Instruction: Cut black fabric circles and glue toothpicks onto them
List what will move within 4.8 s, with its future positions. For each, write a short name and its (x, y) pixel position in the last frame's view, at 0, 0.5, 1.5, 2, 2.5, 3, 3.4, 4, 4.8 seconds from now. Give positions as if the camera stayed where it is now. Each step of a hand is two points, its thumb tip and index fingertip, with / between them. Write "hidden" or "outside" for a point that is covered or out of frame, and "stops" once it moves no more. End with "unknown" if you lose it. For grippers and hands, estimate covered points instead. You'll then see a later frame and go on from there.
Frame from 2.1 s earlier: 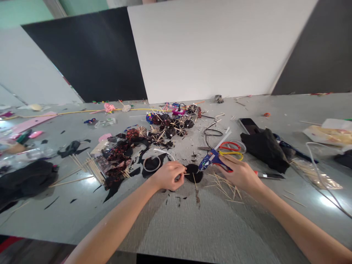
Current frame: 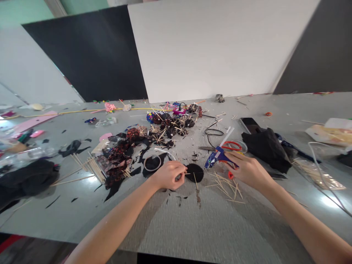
blue hot glue gun: (219, 155) (234, 142) (216, 144) stops
wooden toothpick: (187, 173) (187, 174) (189, 163) (202, 167) (201, 171) (201, 172) stops
left hand: (183, 176)/(186, 177) (183, 175)/(184, 177) (186, 166)/(188, 166) (186, 168)/(192, 163) (184, 166)/(191, 163) (184, 167)/(191, 164) (184, 166)/(191, 164) (186, 169)/(193, 164) (187, 170)/(194, 165)
right hand: (225, 162)/(221, 155) (234, 150)/(235, 144) (199, 159)/(198, 160) (208, 165)/(207, 166) (209, 169)/(208, 170) (208, 170)/(206, 171) (208, 169)/(206, 172) (208, 169)/(207, 171) (206, 174)/(199, 172)

